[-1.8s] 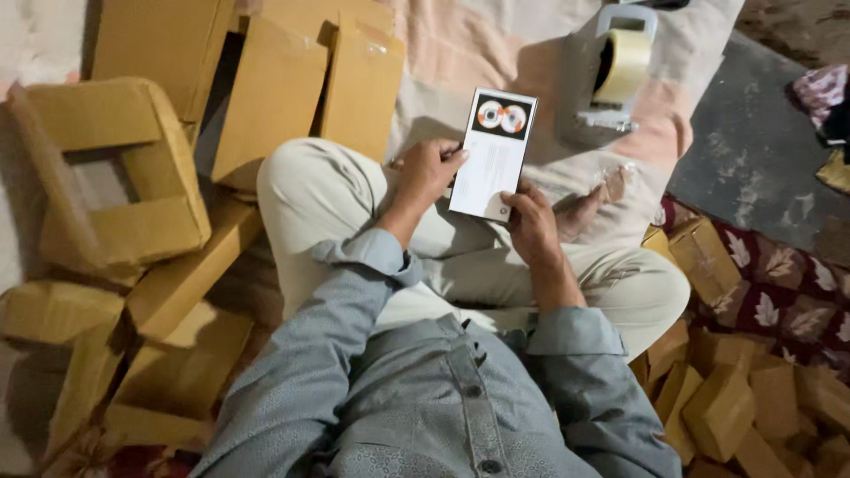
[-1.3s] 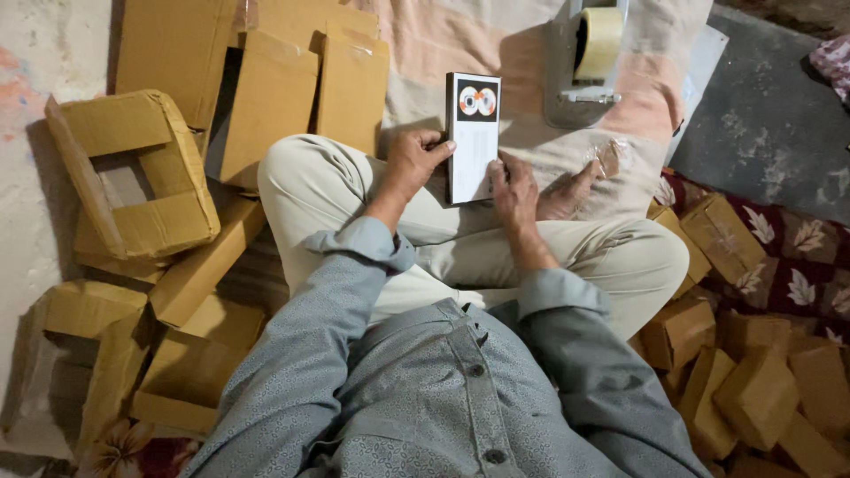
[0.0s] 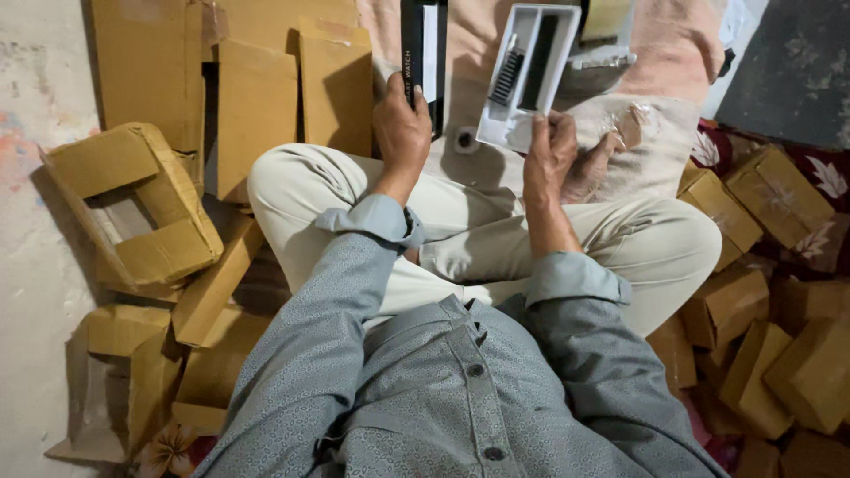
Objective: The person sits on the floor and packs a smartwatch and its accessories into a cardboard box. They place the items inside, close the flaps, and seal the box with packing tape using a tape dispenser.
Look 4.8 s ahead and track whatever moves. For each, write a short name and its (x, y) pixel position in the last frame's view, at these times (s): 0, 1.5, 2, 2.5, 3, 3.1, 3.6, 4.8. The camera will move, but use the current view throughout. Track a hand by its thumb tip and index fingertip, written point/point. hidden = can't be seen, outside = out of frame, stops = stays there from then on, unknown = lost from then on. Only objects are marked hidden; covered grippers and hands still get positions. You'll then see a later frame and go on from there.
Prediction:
white plastic tray: (527, 77) (490, 129) (436, 130) (429, 153) (435, 129) (431, 130) (363, 106) (432, 15)
smartwatch body: (464, 139) (464, 139) (464, 139) (464, 139) (464, 139) (464, 139) (464, 139) (524, 49)
long black ribbed watch strap: (538, 62) hidden hidden (428, 178) (435, 148) (433, 146) (492, 116) (492, 108)
short black watch strap: (506, 77) (490, 85) stops
left hand: (416, 90)/(406, 80) (428, 157)/(434, 166) (405, 142)/(405, 122) (410, 140)/(421, 129) (420, 140)/(431, 133) (417, 140)/(429, 132) (335, 110)/(346, 97) outside
right hand: (538, 117)/(539, 118) (517, 127)/(565, 107) (449, 178)/(465, 167) (486, 169)/(489, 159) (434, 169)/(450, 156) (442, 164)/(454, 159) (482, 146)/(488, 139) (590, 4)/(520, 22)

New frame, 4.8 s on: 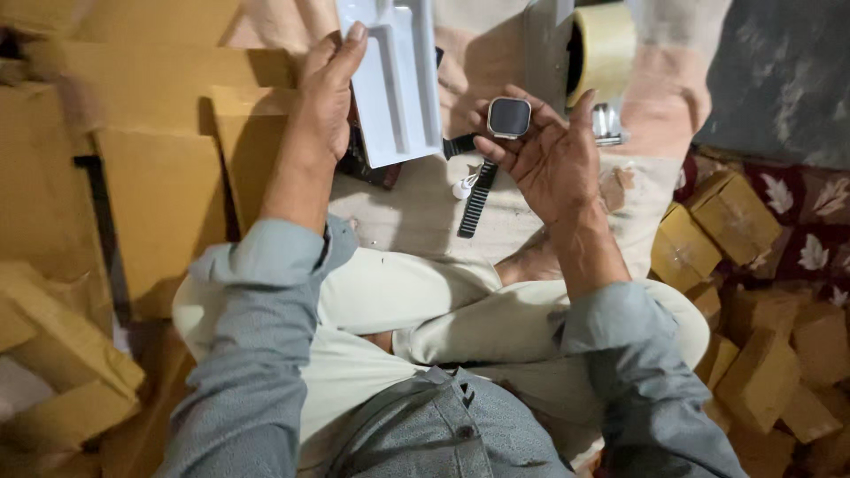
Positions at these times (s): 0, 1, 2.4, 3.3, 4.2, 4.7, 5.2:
white plastic tray: (392, 69) (418, 108) (409, 117) (412, 117) (493, 192) (484, 175) (359, 107)
smartwatch body: (509, 117) (498, 131) (491, 129) (501, 138) (498, 138) (477, 117) hidden
left hand: (363, 30)/(380, 33) (394, 72)/(410, 84) (386, 76)/(403, 77) (391, 81)/(407, 85) (482, 196)/(488, 174) (462, 176)/(479, 140) (309, 69)/(309, 72)
right hand: (602, 94)/(509, 92) (504, 140)/(498, 121) (499, 171)/(508, 92) (515, 129)/(488, 121) (516, 133)/(529, 131) (483, 143)/(490, 110) (470, 182)/(487, 182)

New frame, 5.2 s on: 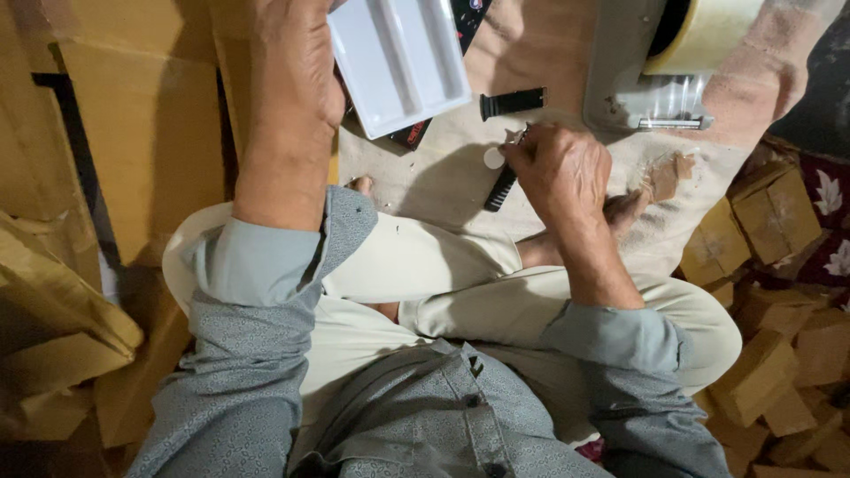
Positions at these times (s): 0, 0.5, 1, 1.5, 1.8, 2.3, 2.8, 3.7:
white plastic tray: (396, 42) (413, 53) (418, 55) (475, 66) (531, 94) (448, 48) (489, 58) (512, 80)
smartwatch body: hidden hidden hidden outside (524, 27) hidden hidden (479, 16)
white charging cable: (502, 150) (499, 148) (544, 97) (540, 104) (502, 130) (433, 74) (482, 95) (504, 116)
left hand: outside (378, 5)/(361, 23) (386, 26)/(381, 1) (448, 39)/(457, 12) (501, 72)/(517, 74) outside (450, 34)/(461, 18) (481, 61)/(493, 37)
right hand: (509, 146)/(528, 147) (508, 149)/(516, 136) (528, 110)/(549, 121) (550, 108)/(552, 125) (508, 131)/(524, 131) (542, 111)/(548, 106) (506, 130)/(526, 127) (522, 120)/(532, 130)

